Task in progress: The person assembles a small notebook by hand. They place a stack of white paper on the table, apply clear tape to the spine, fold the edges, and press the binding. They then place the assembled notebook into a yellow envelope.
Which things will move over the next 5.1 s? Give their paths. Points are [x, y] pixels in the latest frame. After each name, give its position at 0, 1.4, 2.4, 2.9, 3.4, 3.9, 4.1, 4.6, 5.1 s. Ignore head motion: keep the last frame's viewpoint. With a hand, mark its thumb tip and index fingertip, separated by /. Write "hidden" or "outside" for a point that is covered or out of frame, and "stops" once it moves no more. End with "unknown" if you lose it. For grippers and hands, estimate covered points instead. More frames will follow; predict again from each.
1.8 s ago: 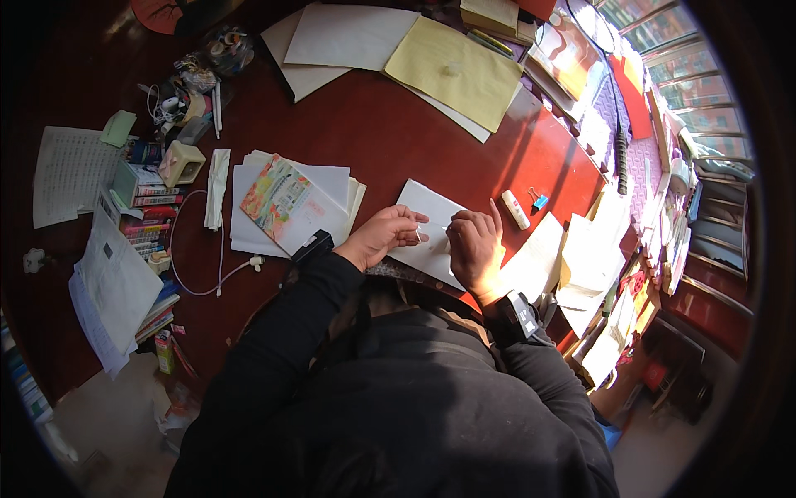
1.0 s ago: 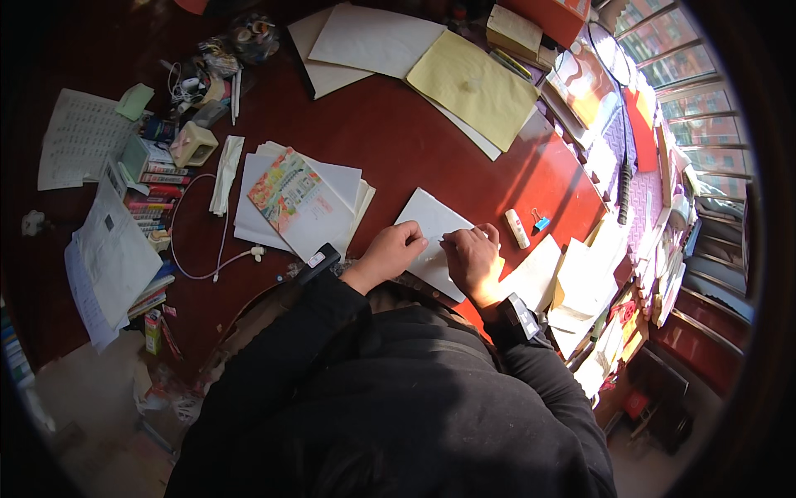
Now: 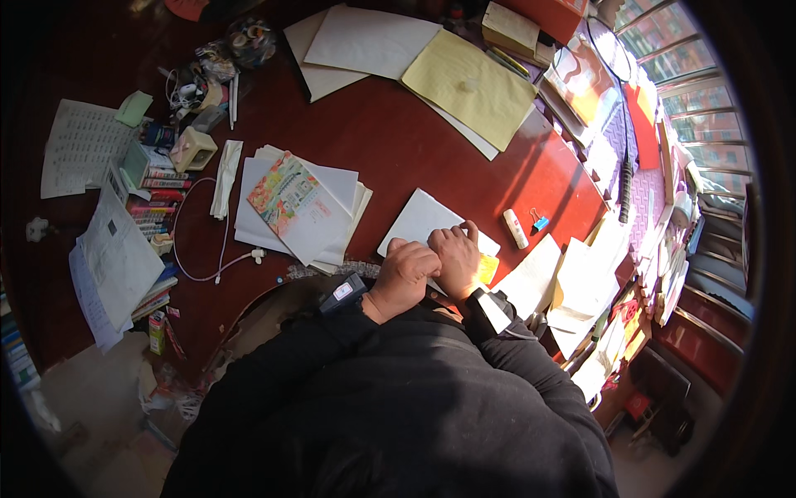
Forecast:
roll of clear tape: [484, 266] [486, 225] [513, 194] stops
piece of clear tape: hidden [396, 244] [416, 257] [431, 212] [426, 196] stops
left hand: [434, 269]/[434, 275] [388, 227]/[390, 234] [403, 246]/[405, 253] [419, 220]/[420, 223] [418, 204]/[419, 209] [423, 210]/[422, 215] [421, 208]/[420, 214] stops
right hand: [433, 249]/[438, 246] [487, 247]/[501, 217] [428, 258]/[424, 261] [447, 196]/[448, 197] [437, 189]/[442, 181] stops

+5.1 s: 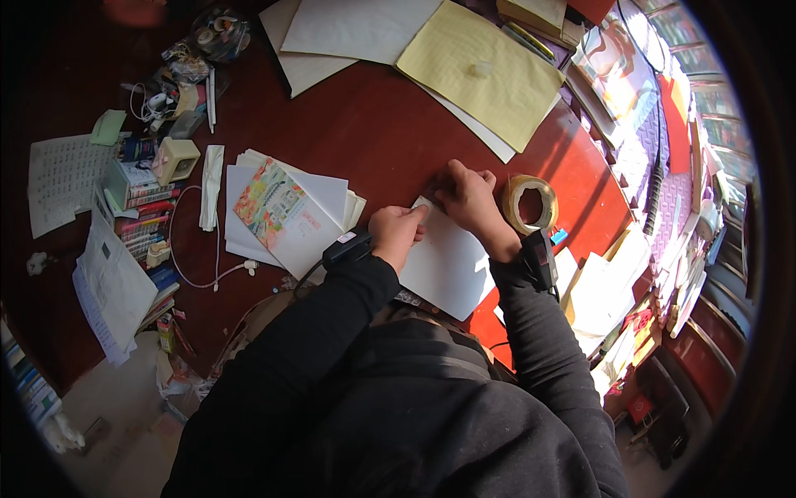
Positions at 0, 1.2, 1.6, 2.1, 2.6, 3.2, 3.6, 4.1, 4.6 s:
white notebook: [445, 259] [445, 259] [445, 259] [445, 259] [445, 259] [445, 259] [431, 266] [431, 272] [428, 282]
left hand: [426, 206]/[420, 217] [427, 204]/[422, 213] [427, 204]/[421, 214] [407, 220]/[397, 212] [421, 205]/[406, 200] [414, 210]/[405, 196] [414, 208]/[405, 196] [414, 207]/[405, 196] [422, 227]/[416, 218]
right hand: [442, 194]/[443, 181] [437, 206]/[466, 184] [435, 207]/[462, 177] [438, 206]/[461, 175] [434, 213]/[468, 186] [434, 223]/[463, 195] [437, 243]/[463, 220] [436, 250]/[465, 224] [441, 253]/[461, 237]

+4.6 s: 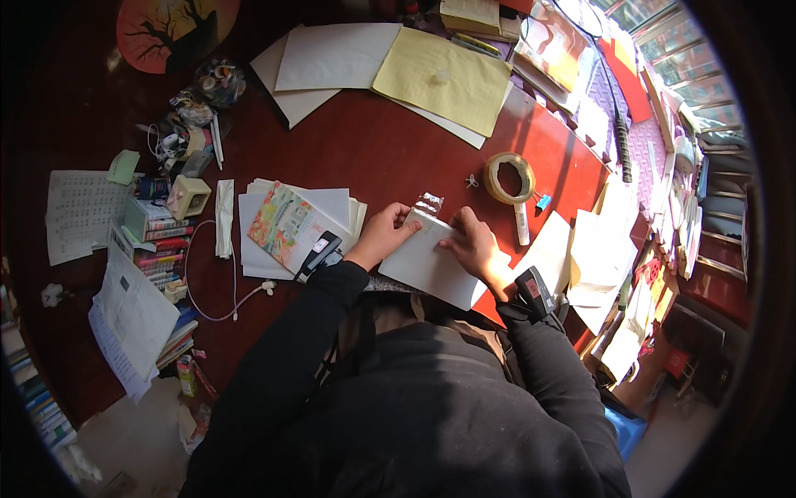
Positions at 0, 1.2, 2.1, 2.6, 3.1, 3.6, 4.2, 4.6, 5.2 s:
white notebook: [433, 258] [516, 371] [508, 386] [498, 398] [492, 410] [480, 404] [477, 404] [485, 408] [491, 410]
piece of clear tape: [429, 204] [499, 313] [504, 332] [493, 353] [488, 376] [476, 365] [471, 368] [478, 372] [480, 378]
left hand: [420, 222]/[414, 218] [471, 339]/[481, 326] [473, 345]/[472, 337] [477, 349]/[474, 346] [475, 362]/[473, 349] [466, 362]/[462, 352] [460, 356]/[458, 347] [460, 360]/[461, 357] [456, 360]/[463, 361]
right hand: [442, 242]/[456, 223] [489, 336]/[501, 345] [497, 361]/[504, 364] [487, 365]/[504, 357] [483, 381]/[499, 367] [474, 369]/[486, 356] [469, 373]/[484, 358] [477, 376]/[480, 353] [478, 386]/[475, 363]

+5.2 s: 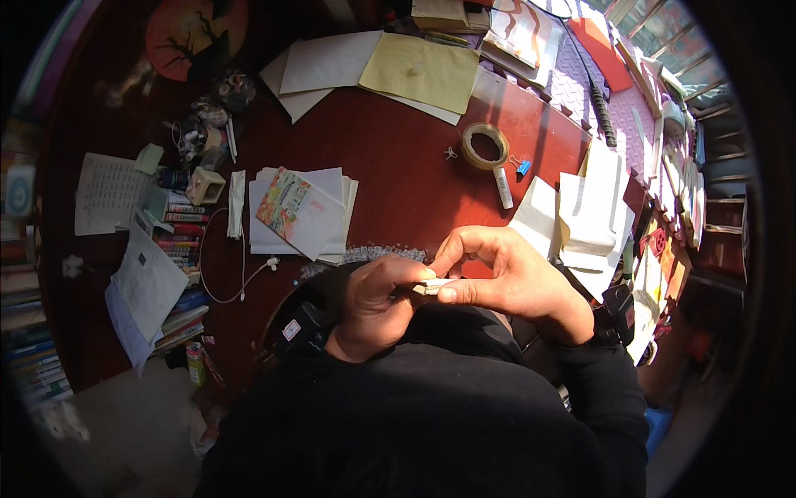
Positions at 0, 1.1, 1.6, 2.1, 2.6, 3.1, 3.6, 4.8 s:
white notebook: [435, 291] [436, 288] [424, 269] [439, 257] [388, 185] [421, 202] [457, 185] [409, 182]
piece of clear tape: [437, 283] [418, 258] hidden hidden hidden hidden hidden hidden
left hand: [427, 289]/[426, 278] [425, 272]/[417, 262] [399, 233]/[392, 222] [417, 206]/[403, 180] [377, 189]/[387, 179] [384, 159]/[374, 137] [396, 216]/[396, 212] [403, 206]/[393, 176]
right hand: [437, 294]/[436, 277] [426, 262]/[421, 263] [465, 289]/[459, 265] [480, 272]/[472, 249] [406, 244]/[410, 197] [433, 213]/[438, 200] [473, 211]/[474, 193] [423, 216]/[434, 195]

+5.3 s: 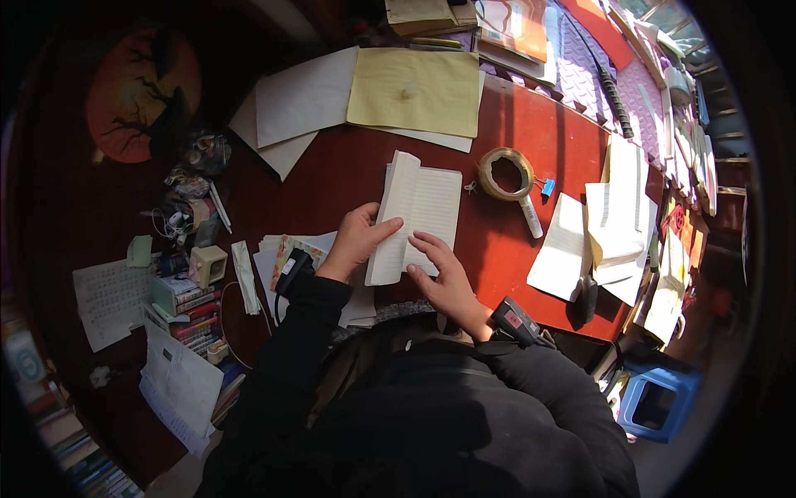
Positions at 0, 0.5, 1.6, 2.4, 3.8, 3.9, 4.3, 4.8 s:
white notebook: [417, 219] [411, 220] [422, 221] [428, 245] [435, 247] stops
left hand: [398, 217]/[398, 216] [377, 217]/[384, 223] [390, 213]/[379, 201] [388, 267]/[404, 272] [461, 270]/[462, 235] [460, 268]/[463, 233] [439, 273]/[429, 232] [441, 269]/[431, 239]
right hand: [412, 270]/[414, 238] [457, 248]/[459, 228] [472, 210]/[452, 220] [454, 242]/[447, 219] [497, 228]/[488, 225] [497, 228]/[487, 225] [477, 254]/[481, 238] [460, 261]/[468, 247]

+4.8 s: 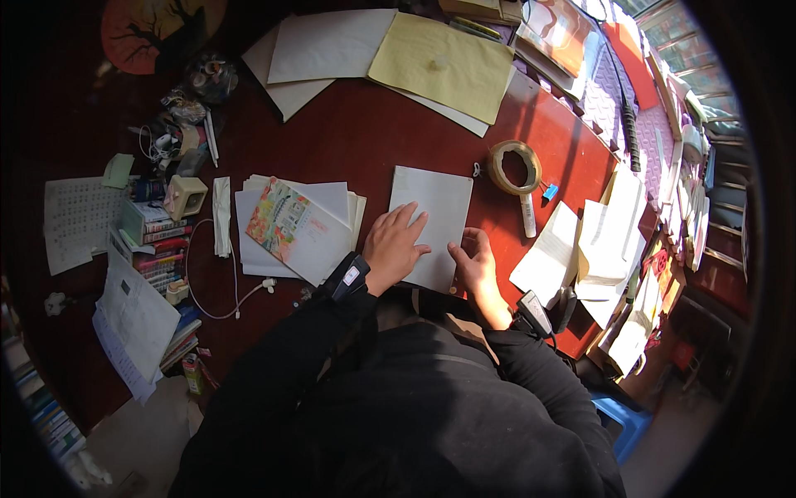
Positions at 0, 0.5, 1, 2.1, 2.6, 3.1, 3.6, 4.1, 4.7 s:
left hand: [428, 246]/[424, 214] [411, 222]/[409, 222] [391, 226]/[396, 224] [368, 225]/[379, 217] [364, 225]/[374, 217] [367, 226]/[375, 221] [370, 226]/[379, 223] [441, 244]/[419, 215] [426, 236]/[421, 215]
right hand: [448, 242]/[459, 230] [413, 266]/[421, 226] [462, 227]/[442, 229] unknown

